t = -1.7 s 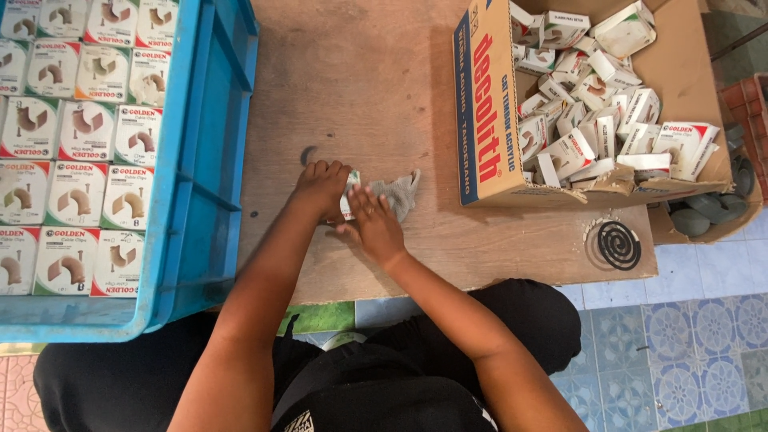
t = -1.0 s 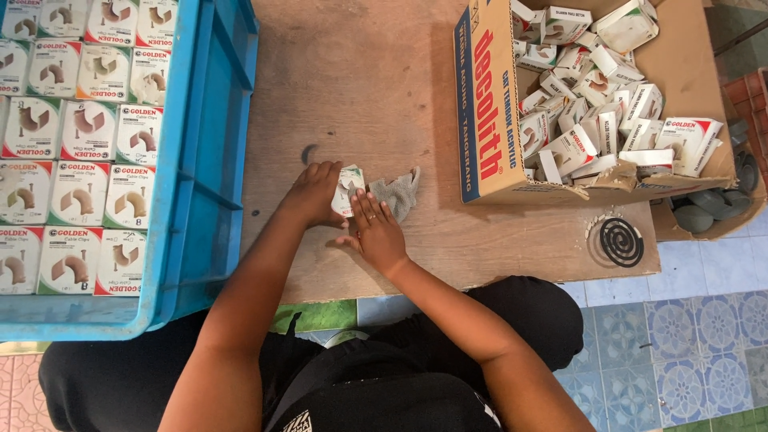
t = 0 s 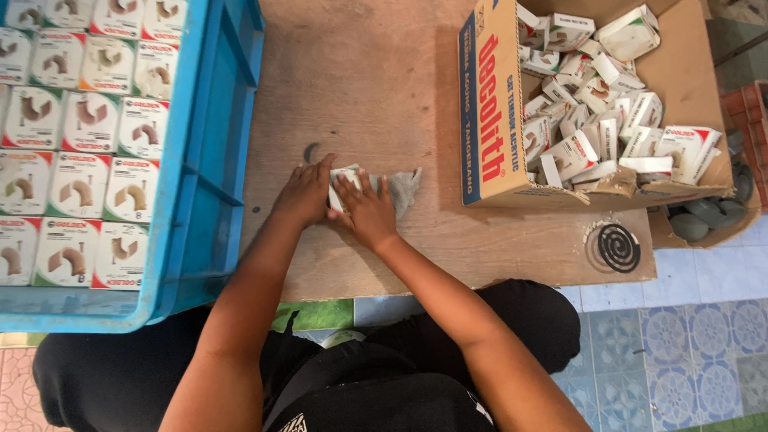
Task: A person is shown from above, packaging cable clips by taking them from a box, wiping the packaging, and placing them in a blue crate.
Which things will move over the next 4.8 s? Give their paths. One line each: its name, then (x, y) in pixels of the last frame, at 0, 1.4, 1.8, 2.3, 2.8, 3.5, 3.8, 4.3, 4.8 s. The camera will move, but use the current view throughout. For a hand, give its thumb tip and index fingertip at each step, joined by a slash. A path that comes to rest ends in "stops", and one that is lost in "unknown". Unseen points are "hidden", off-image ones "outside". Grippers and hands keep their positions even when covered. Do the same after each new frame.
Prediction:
left hand: (334, 215)/(330, 154) (340, 224)/(333, 174) (340, 225)/(335, 173) (336, 238)/(335, 172) (338, 224)/(333, 158) (340, 229)/(339, 158) stops
right hand: (329, 213)/(335, 181) (345, 232)/(347, 197) (339, 232)/(340, 199) (346, 248)/(341, 214) (328, 219)/(328, 192) (338, 218)/(343, 187) (346, 252)/(346, 206) (355, 242)/(357, 204) (342, 251)/(335, 220)

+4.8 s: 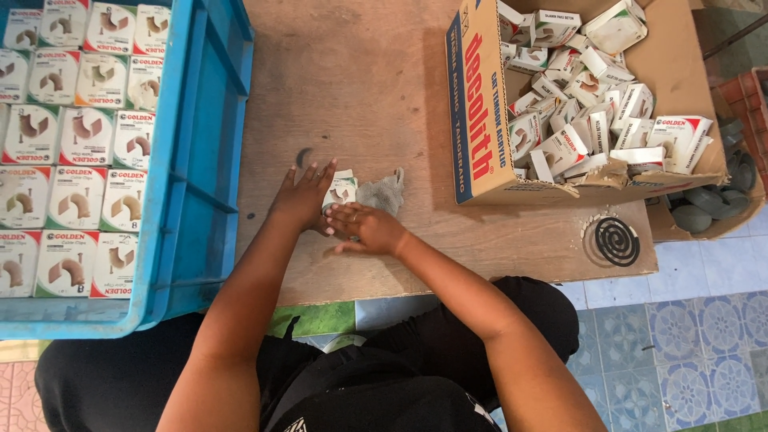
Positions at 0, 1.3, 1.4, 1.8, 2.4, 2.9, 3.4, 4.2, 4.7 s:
small white cable clip box: (340, 196) (340, 196) (340, 196) (341, 198) (339, 200) (342, 183) (346, 173) (334, 177) (338, 186)
grey wiping cloth with red trim: (380, 196) (380, 196) (380, 196) (380, 196) (388, 192) (395, 189) (395, 190) (392, 187) (389, 195)
left hand: (332, 237)/(334, 163) (331, 228)/(329, 175) (329, 229)/(329, 175) (330, 230)/(329, 176) (334, 229)/(331, 178) (331, 213)/(333, 158) (328, 182)/(333, 161) (324, 191)/(326, 189) (340, 217)/(336, 202)
right hand: (335, 253)/(327, 222) (340, 256)/(329, 216) (336, 257)/(329, 207) (343, 218)/(356, 168) (335, 223)/(335, 180) (350, 213)/(344, 161) (343, 192)/(344, 162) (346, 195)/(341, 190) (355, 198)/(356, 182)

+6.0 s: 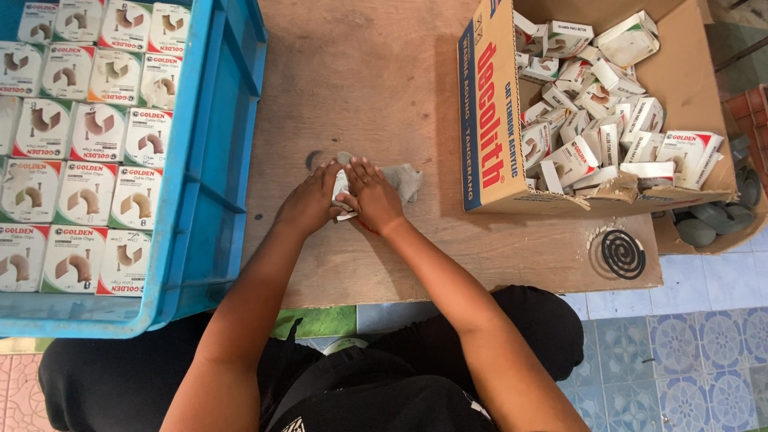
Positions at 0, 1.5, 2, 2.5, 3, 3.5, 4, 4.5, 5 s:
left hand: (339, 214)/(341, 167) (332, 217)/(334, 155) (343, 214)/(346, 166) (342, 212)/(346, 169) (342, 212)/(345, 170) (341, 212)/(346, 169) (341, 211)/(346, 171) (340, 213)/(347, 168) (338, 213)/(356, 205)
right hand: (337, 197)/(346, 166) (325, 214)/(327, 184) (355, 231)/(346, 180) (365, 231)/(345, 179) (374, 211)/(345, 181) (369, 211)/(350, 188) (360, 211)/(350, 194) (364, 222)/(343, 194) (367, 222)/(344, 180)

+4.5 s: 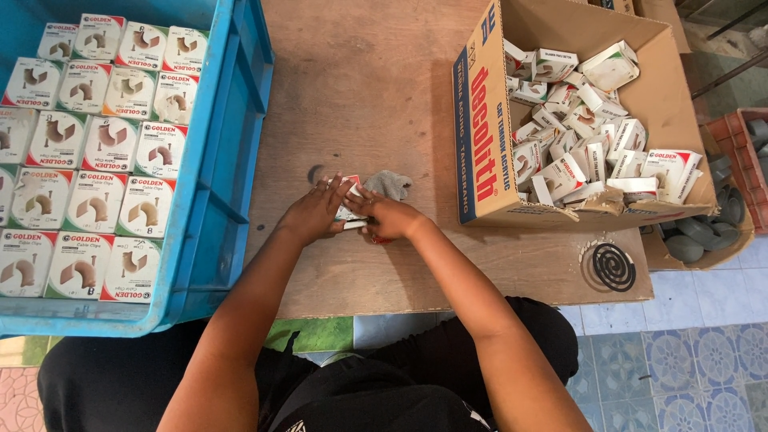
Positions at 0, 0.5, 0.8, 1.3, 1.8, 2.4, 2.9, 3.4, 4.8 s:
left hand: (341, 224)/(349, 181) (340, 224)/(358, 216) (340, 226)/(357, 221) (342, 234)/(354, 226) (345, 234)/(354, 221) (349, 226)/(350, 224) (345, 219)/(353, 219) (342, 219)/(358, 206) (337, 226)/(346, 169)
right hand: (365, 233)/(345, 206) (367, 233)/(346, 192) (371, 234)/(354, 198) (369, 236)/(354, 203) (369, 237)/(355, 205) (366, 234)/(355, 210) (364, 231)/(355, 210) (365, 225)/(361, 213) (360, 226)/(344, 208)

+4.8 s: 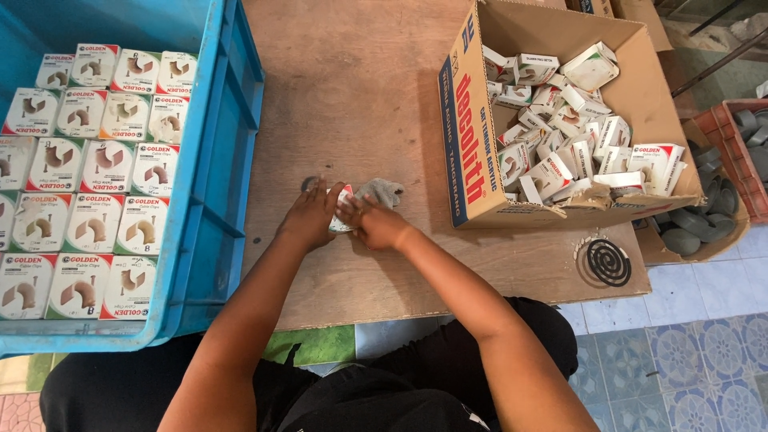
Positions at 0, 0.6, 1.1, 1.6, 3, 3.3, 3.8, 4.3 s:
left hand: (333, 236)/(339, 180) (332, 239)/(336, 176) (332, 241)/(336, 168) (342, 238)/(341, 170) (326, 236)/(331, 165) stops
right hand: (355, 235)/(338, 218) (334, 242)/(330, 221) (322, 224)/(327, 196) (336, 234)/(339, 200) (320, 231)/(324, 201) (321, 230)/(323, 200) (337, 207)/(347, 183) (350, 253)/(345, 222)

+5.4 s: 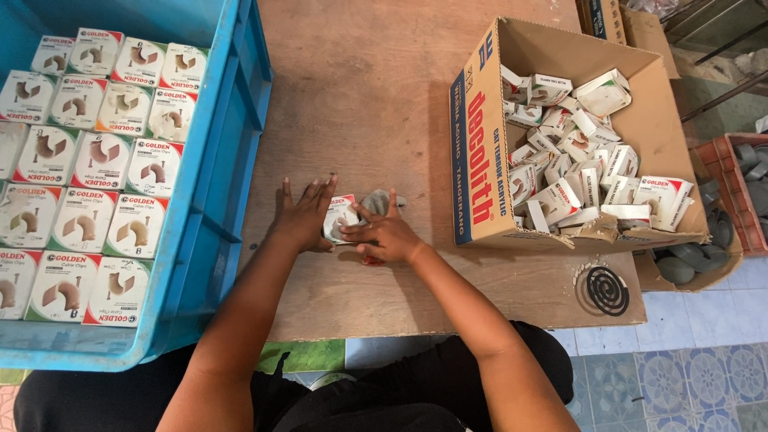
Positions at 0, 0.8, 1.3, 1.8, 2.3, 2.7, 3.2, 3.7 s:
left hand: (330, 252)/(335, 177) (328, 246)/(338, 176) (331, 248)/(335, 191) (333, 247)/(336, 193) (332, 248)/(333, 189) (329, 244)/(331, 179) (332, 252)/(337, 183) (333, 250)/(339, 183)
right hand: (354, 252)/(343, 240) (319, 224)/(324, 207) (346, 228)/(350, 205) (351, 248)/(347, 221) (334, 255)/(333, 222) (321, 243)/(322, 213) (333, 260)/(328, 240) (338, 256)/(332, 238)

